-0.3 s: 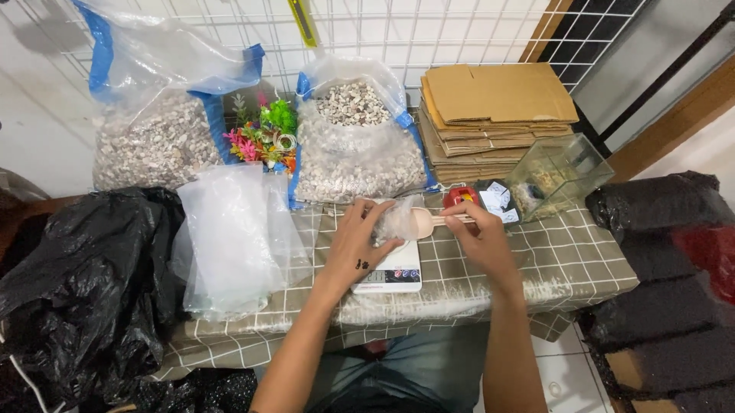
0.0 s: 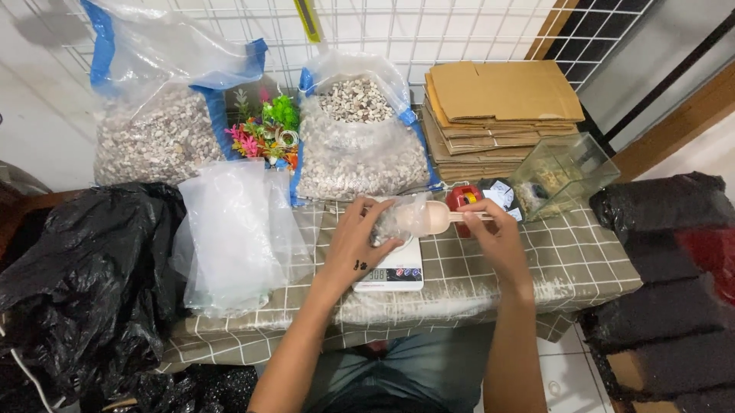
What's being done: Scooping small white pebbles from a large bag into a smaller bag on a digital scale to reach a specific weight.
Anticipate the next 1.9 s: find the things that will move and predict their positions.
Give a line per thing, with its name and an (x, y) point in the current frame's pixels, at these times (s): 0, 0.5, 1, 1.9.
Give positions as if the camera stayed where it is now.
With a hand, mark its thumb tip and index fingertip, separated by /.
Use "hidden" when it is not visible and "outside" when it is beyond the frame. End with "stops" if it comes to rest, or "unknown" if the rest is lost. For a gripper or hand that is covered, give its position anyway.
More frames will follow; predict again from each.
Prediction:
pale pink plastic scoop: (439, 217) (456, 210) (467, 193) (392, 96)
left hand: (400, 242)/(394, 203) (384, 218)/(381, 194) (345, 196)/(347, 182) (367, 177)/(371, 166)
right hand: (464, 213)/(455, 210) (490, 209)/(483, 206) (504, 196)/(500, 194) (399, 97)/(407, 88)

